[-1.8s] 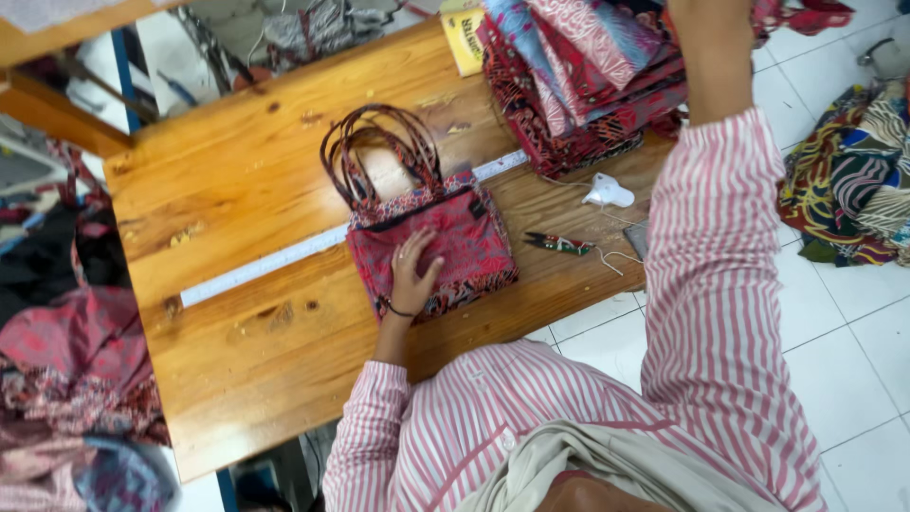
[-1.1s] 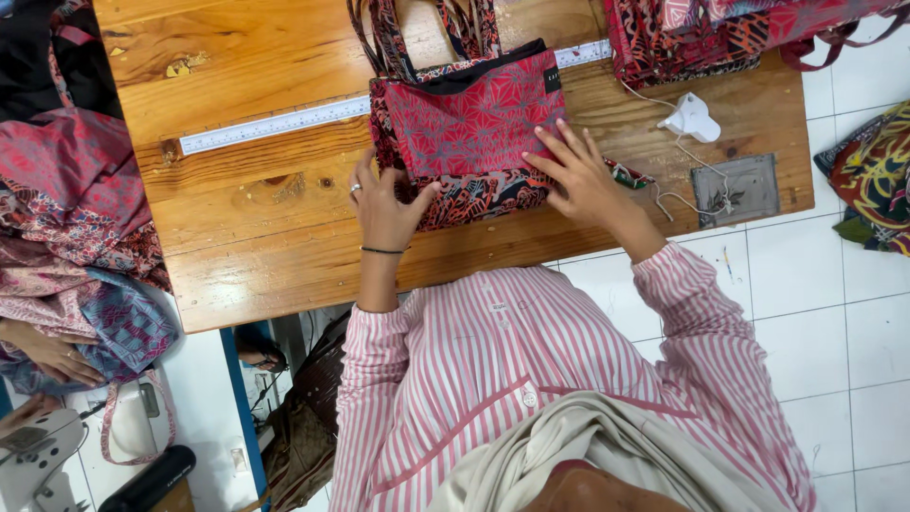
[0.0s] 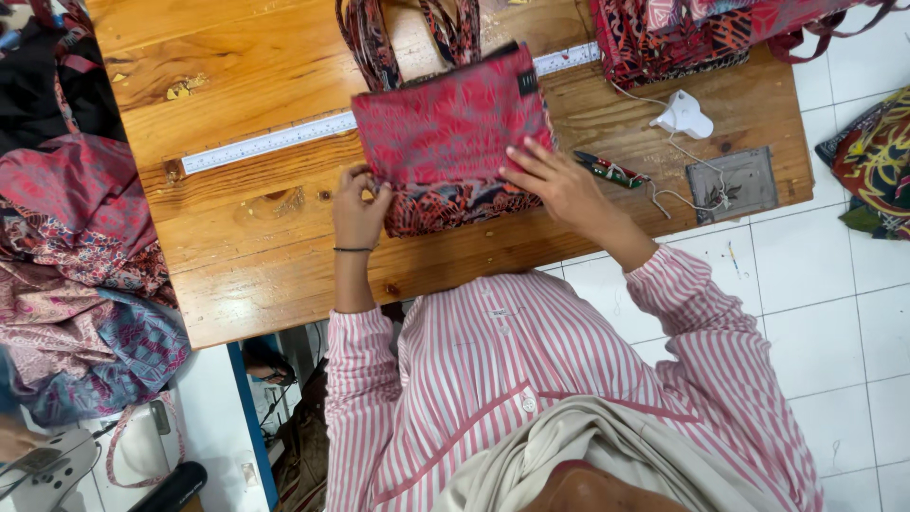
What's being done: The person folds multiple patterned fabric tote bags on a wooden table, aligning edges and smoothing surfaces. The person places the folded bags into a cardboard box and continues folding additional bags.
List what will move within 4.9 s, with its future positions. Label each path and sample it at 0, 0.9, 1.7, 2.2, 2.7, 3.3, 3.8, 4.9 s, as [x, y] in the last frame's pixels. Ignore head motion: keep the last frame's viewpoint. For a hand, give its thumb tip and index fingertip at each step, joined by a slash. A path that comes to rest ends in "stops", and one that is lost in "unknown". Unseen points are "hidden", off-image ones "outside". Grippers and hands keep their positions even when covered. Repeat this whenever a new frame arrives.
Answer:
pink tote bags with floral rim and pale handles: hidden outside outside [494, 107] [481, 128] [446, 140] [455, 123] [454, 125]
left hand: [385, 180]/[374, 175] [428, 140]/[397, 101] [433, 148]/[402, 108] [388, 151]/[389, 133] [419, 133]/[398, 99] [389, 178]/[340, 139] [417, 149]/[412, 108] [413, 149]/[415, 111]
right hand: [537, 190]/[507, 168] outside outside [495, 161]/[474, 134] [494, 187]/[469, 167] [532, 192]/[516, 139] [534, 160]/[518, 136] [526, 183]/[505, 149]

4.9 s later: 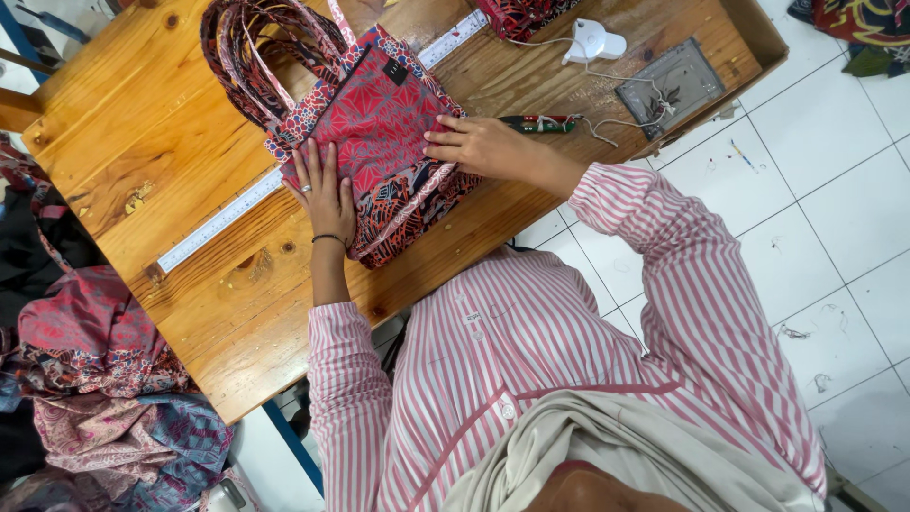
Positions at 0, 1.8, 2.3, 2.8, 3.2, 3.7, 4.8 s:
pink tote bags with red leaf-print trim: hidden hidden hidden hidden [314, 84] [355, 136] [342, 131]
left hand: [347, 179]/[334, 143] [362, 178]/[337, 143] [363, 177]/[338, 143] [408, 87]/[454, 56] [289, 129]/[318, 86] [300, 218]/[287, 192] [337, 222]/[299, 194]
right hand: [463, 174]/[428, 150] outside unknown

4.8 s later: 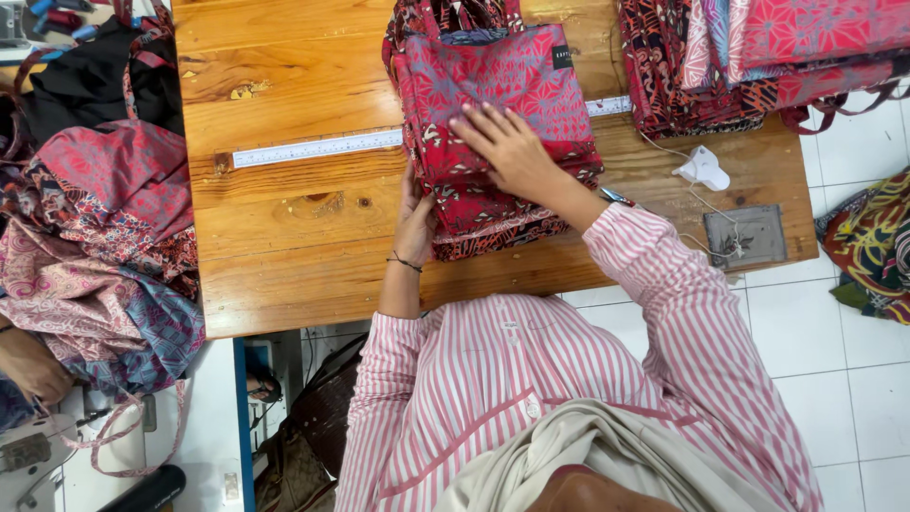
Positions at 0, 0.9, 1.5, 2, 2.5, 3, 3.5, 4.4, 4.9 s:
stack of pink tote bags with orange-black trim: [491, 232] [491, 232] [491, 232] [491, 232] [491, 232] [491, 232] [491, 232] [575, 158] [571, 149]
pink tote bags with red leaf-print trim: [498, 121] [507, 135] [513, 61] [519, 114] [495, 163] [620, 126] [838, 60] hidden hidden
left hand: [434, 194]/[414, 154] [428, 186]/[414, 153] [443, 197]/[416, 149] [458, 157]/[404, 107] [413, 201]/[404, 166] [437, 207]/[405, 168] [429, 193]/[399, 154] [488, 149]/[480, 154] [484, 182]/[483, 158]
right hand: [484, 149]/[451, 110] [494, 218]/[474, 167] [537, 72]/[528, 26] [542, 174]/[515, 134] [491, 241]/[471, 202] unknown

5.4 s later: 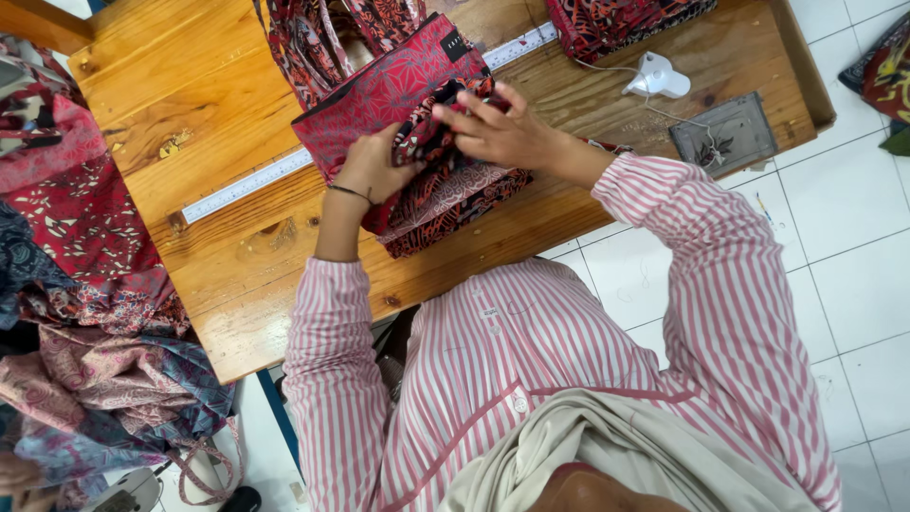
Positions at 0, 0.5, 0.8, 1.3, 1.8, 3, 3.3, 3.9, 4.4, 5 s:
stack of pink tote bags with orange-black trim: [409, 135] [406, 126] [407, 123] [404, 124] [399, 122] [413, 107] [431, 130] [830, 296] outside [815, 73]
left hand: [420, 174]/[405, 126] [418, 165]/[402, 120] [419, 153]/[408, 119] [421, 176]/[412, 120] [428, 187]/[414, 122] [417, 159]/[372, 120] [386, 158]/[396, 153] [787, 175]/[820, 84] [663, 125]/[649, 93] [647, 141]/[625, 106]
right hand: [460, 143]/[466, 140] [462, 144]/[479, 134] [465, 184]/[468, 155] [468, 174]/[479, 159] [474, 173]/[463, 148] [447, 90]/[494, 16] [505, 116]/[513, 107] outside outside outside

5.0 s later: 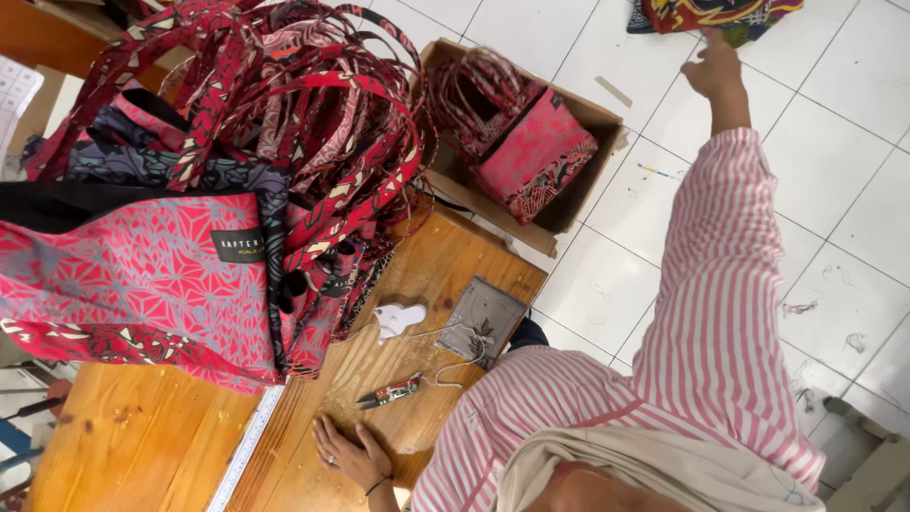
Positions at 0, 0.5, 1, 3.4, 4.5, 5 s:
pink tote bags with red leaf-print trim: [149, 277] [149, 277] [138, 355] [86, 442] hidden outside
left hand: [361, 423]/[324, 416] [363, 436]/[328, 431] [216, 449]/[209, 433] [188, 397]/[163, 374] outside [180, 450]/[218, 443]
right hand: [675, 59]/[704, 11] [462, 123]/[446, 94] [174, 468]/[132, 467] [75, 427]/[85, 393] unknown

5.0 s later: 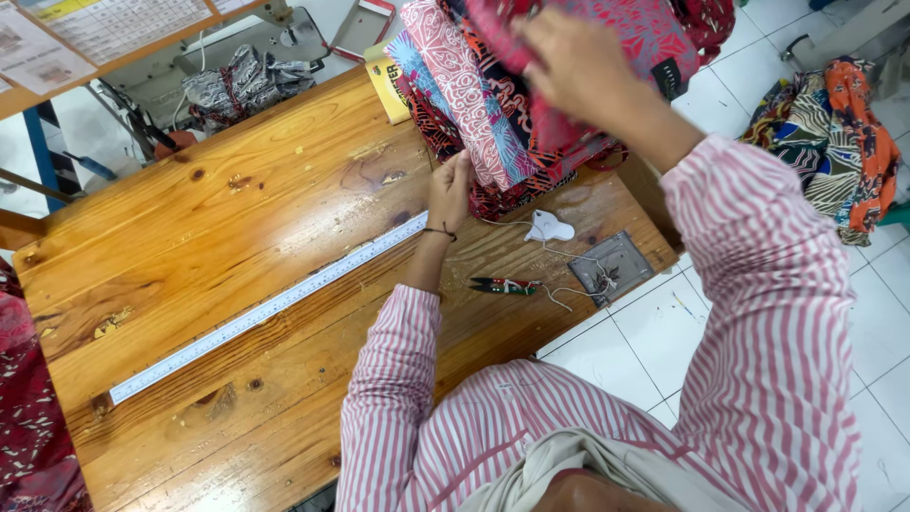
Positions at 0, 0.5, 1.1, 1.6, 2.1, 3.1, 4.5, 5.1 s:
pink tote bags with red leaf-print trim: [604, 57] [612, 71] [612, 71] [612, 71] [612, 71] [612, 71] [612, 71] [641, 6]
thread snips with patterned grip: [506, 286] [506, 286] [506, 286] [506, 286] [506, 286] [487, 290] [514, 267] [514, 267]
left hand: [467, 148]/[472, 173] [405, 121]/[412, 148] [502, 151]/[481, 159] [333, 151]/[356, 169] [478, 152]/[470, 150] [484, 157]/[473, 145] [521, 110]/[509, 110] [380, 208]/[364, 186]
right hand: [531, 67]/[524, 18] [512, 74]/[512, 23] [506, 137]/[505, 88] [533, 130]/[530, 84] [543, 221]/[536, 214] [496, 292]/[497, 288] [569, 161]/[567, 109] [601, 86]/[595, 60]

